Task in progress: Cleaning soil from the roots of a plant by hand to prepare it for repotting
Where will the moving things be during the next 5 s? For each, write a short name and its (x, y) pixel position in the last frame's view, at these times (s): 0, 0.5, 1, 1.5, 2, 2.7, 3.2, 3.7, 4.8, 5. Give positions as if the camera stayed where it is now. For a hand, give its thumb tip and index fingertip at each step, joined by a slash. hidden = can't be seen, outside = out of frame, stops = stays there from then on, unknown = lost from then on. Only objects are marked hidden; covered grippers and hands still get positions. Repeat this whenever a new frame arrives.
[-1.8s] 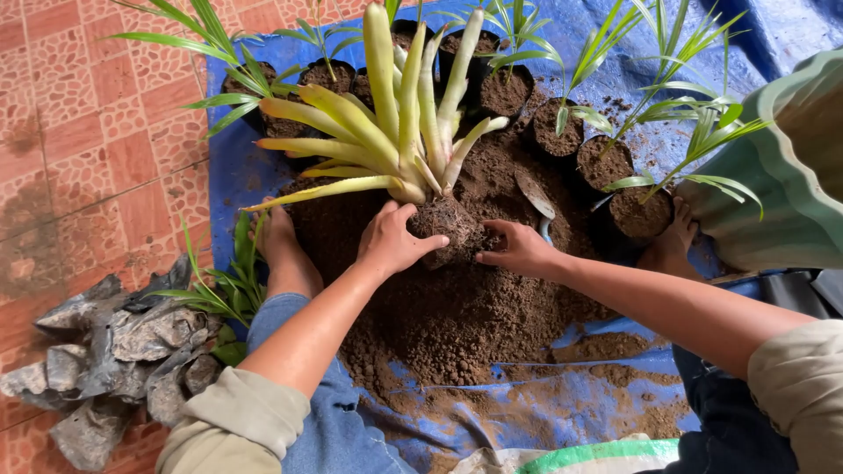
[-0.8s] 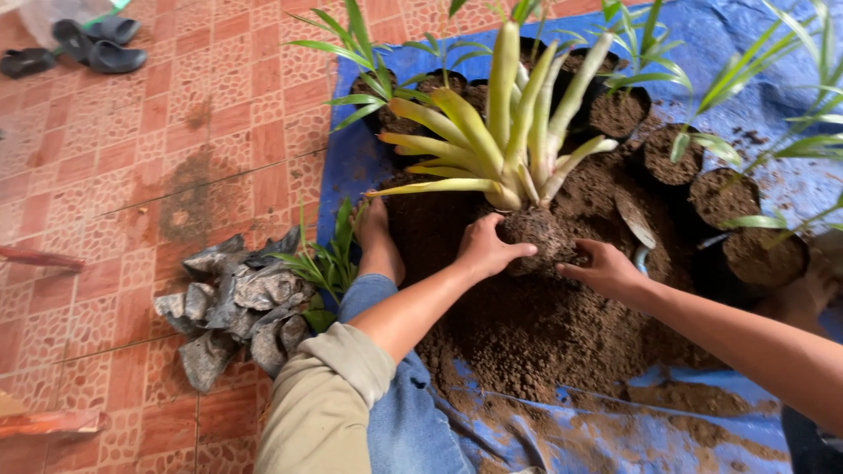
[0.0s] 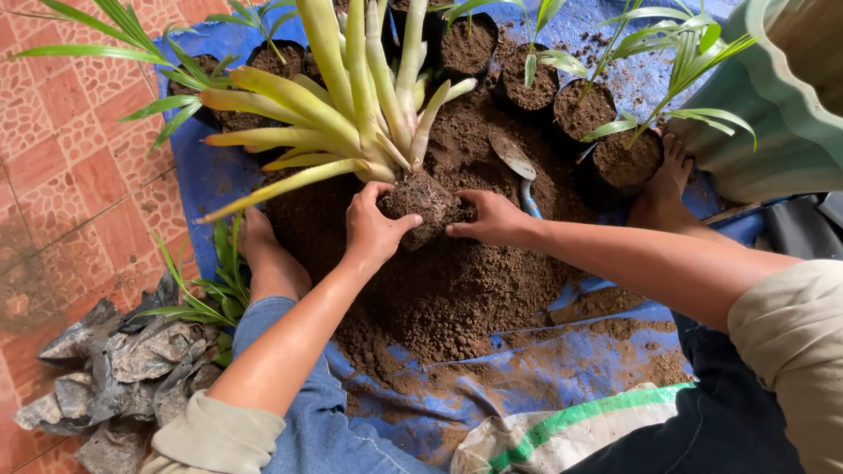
yellow-green bromeliad with root ball: (379, 138) (371, 139) (369, 140) (368, 139) (373, 143) (359, 130) (362, 132) (359, 137) stops
left hand: (419, 222)/(390, 192) (411, 213)/(396, 185) (406, 212)/(389, 194) (406, 215)/(387, 203) (396, 201)/(385, 196) (395, 208)/(374, 196) (393, 209)/(372, 198) stops
right hand: (445, 233)/(460, 198) (445, 235)/(457, 202) (446, 235)/(457, 203) (445, 237)/(457, 204) (448, 229)/(451, 200) (442, 225)/(443, 212) (432, 236)/(442, 208) (439, 228)/(440, 208) (462, 220)/(444, 209) (444, 240)/(439, 212)

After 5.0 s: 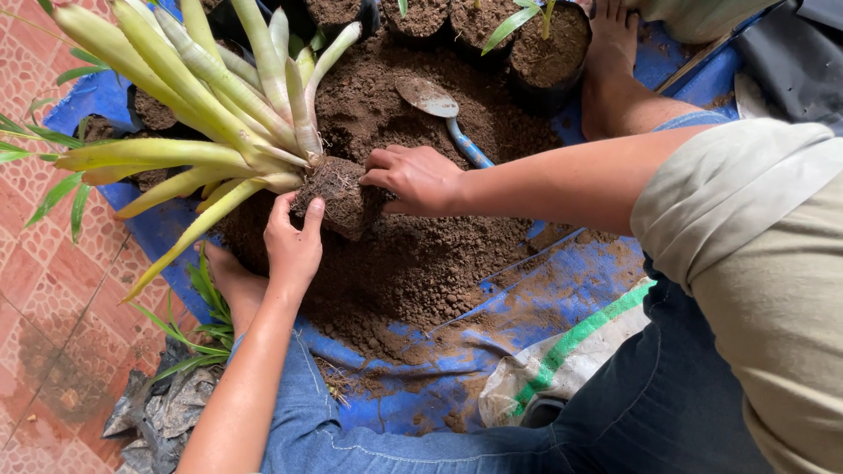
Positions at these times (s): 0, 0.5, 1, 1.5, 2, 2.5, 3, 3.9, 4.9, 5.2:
yellow-green bromeliad with root ball: (257, 142) (258, 142) (263, 143) (263, 139) (265, 140) (279, 141) stops
left hand: (321, 201)/(303, 195) (320, 201)/(300, 194) (321, 200)/(302, 193) (341, 212)/(302, 187) (347, 220)/(307, 191) (349, 223)/(310, 193) (349, 221)/(312, 193) stops
right hand: (386, 207)/(369, 180) (382, 188)/(376, 175) (403, 205)/(390, 179) (393, 245)/(383, 187) (393, 227)/(387, 183) (396, 226)/(406, 218) (415, 235)/(394, 217) (396, 232)/(387, 209) (371, 210)/(392, 217) (379, 212)/(390, 213)

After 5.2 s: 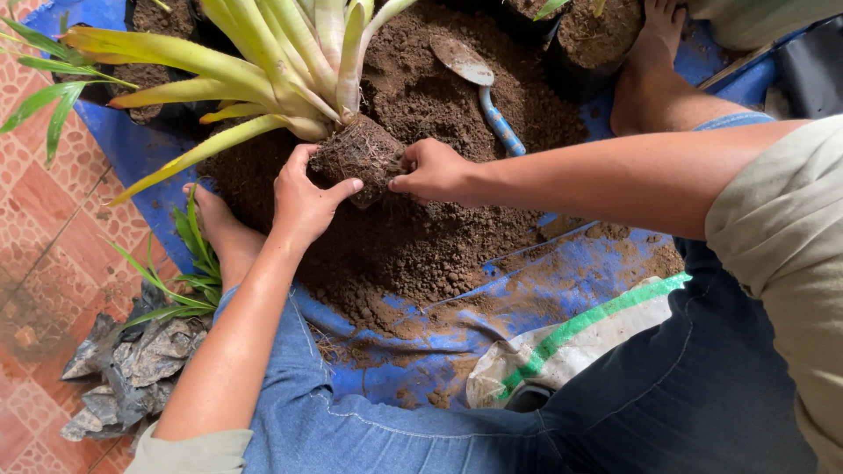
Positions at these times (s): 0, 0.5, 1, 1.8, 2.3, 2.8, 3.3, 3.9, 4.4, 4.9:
yellow-green bromeliad with root ball: (303, 90) (302, 92) (302, 90) (306, 70) (306, 67) (331, 96) (340, 102) (313, 90) (286, 82) (275, 56)
left hand: (361, 183)/(326, 151) (361, 184)/(325, 152) (368, 188)/(317, 149) (372, 172)/(335, 142) (366, 168)/(326, 143) (373, 188)/(342, 162) (371, 186)/(337, 157) (406, 195)/(319, 130) (354, 186)/(289, 138) (354, 177)/(273, 126)
right hand: (394, 185)/(404, 188) (398, 176)/(406, 179) (414, 163)/(417, 131) (410, 169)/(405, 109) (411, 162)/(399, 115) (409, 275)/(415, 266) (461, 358)/(471, 368) (414, 177)/(414, 156) (404, 163)/(376, 146) (401, 171)/(385, 99)

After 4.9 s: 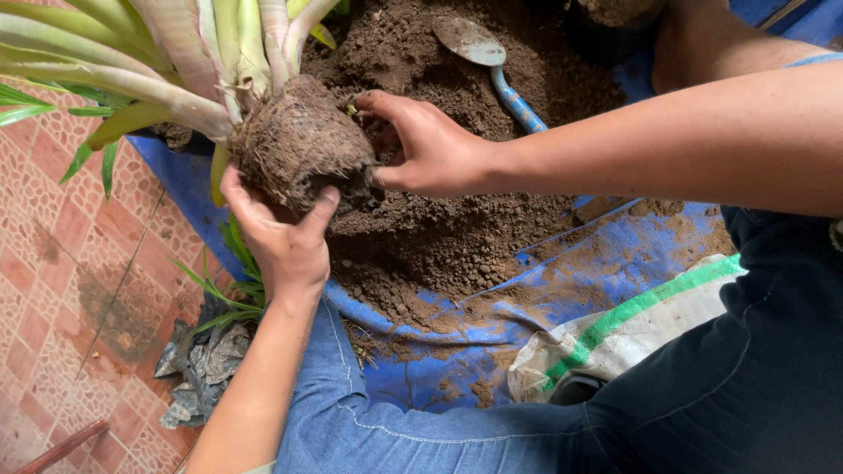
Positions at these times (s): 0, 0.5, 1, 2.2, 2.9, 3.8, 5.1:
yellow-green bromeliad with root ball: (224, 82) (231, 98) (238, 107) (247, 105) (251, 105) (264, 101) (257, 104)
left hand: (332, 191)/(242, 153) (362, 192)/(253, 172) (364, 187)/(262, 170) (373, 194)/(274, 165) (358, 196)/(273, 161) (371, 195)/(284, 160) (356, 199)/(279, 163)
right hand: (387, 174)/(358, 98) (367, 192)/(345, 104) (387, 174)/(344, 108) (374, 173)/(368, 133) (403, 159)/(376, 128) (400, 150)/(390, 133) (418, 130)/(398, 128)

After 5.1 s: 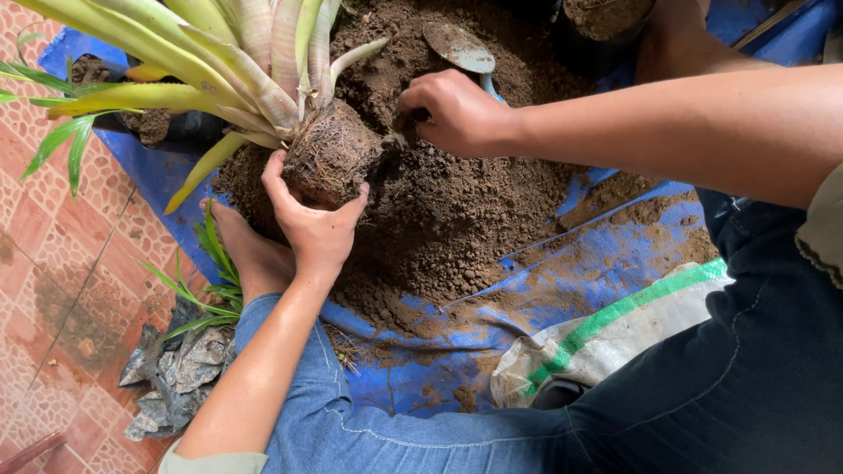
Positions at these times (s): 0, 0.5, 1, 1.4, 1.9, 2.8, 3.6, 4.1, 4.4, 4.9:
yellow-green bromeliad with root ball: (270, 90) (258, 92) (262, 91) (284, 95) (356, 98) (357, 116) (391, 88) (381, 85) (401, 71) (418, 69)
left hand: (361, 190)/(288, 150) (349, 194)/(266, 153) (349, 198)/(267, 154) (369, 188)/(288, 150) (406, 179)/(325, 134) (404, 204)/(351, 143) (382, 190)/(327, 148) (391, 188)/(345, 164) (392, 187)/(335, 160) (393, 179)/(364, 160)
right hand: (424, 126)/(405, 123) (426, 138)/(399, 94) (377, 173)/(358, 127) (404, 214)/(379, 109) (359, 196)/(361, 129) (386, 195)/(373, 136) (443, 180)/(445, 148) (415, 174)/(394, 122) (412, 170)/(399, 118) (421, 167)/(430, 135)

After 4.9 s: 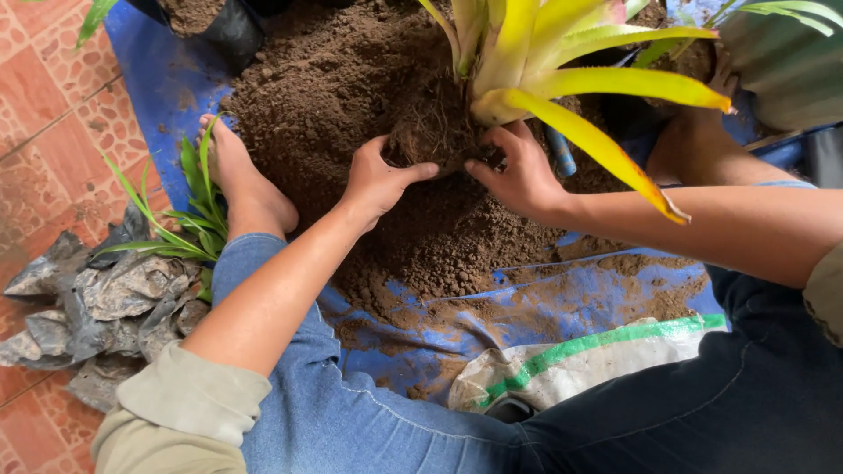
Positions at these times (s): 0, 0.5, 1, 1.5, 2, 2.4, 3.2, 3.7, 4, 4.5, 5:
yellow-green bromeliad with root ball: (501, 82) (511, 81) (512, 84) (511, 81) (510, 83) (509, 81) (511, 74) (515, 76) (517, 79) (509, 76) (515, 72)
left hand: (442, 168)/(407, 142) (452, 166)/(409, 144) (449, 174)/(422, 150) (429, 143)/(407, 147) (392, 145)/(387, 151) (395, 147)/(389, 121) (445, 173)/(401, 103) (444, 171)/(404, 110) (442, 172)/(404, 116) (454, 189)/(406, 90) (446, 172)/(410, 107)
right hand: (466, 168)/(481, 142) (474, 167)/(489, 150) (472, 171)/(489, 153) (472, 171)/(486, 155) (473, 169)/(484, 153) (471, 168)/(486, 150) (470, 164)/(486, 151) (473, 171)/(489, 159) (473, 171)/(485, 158) stops

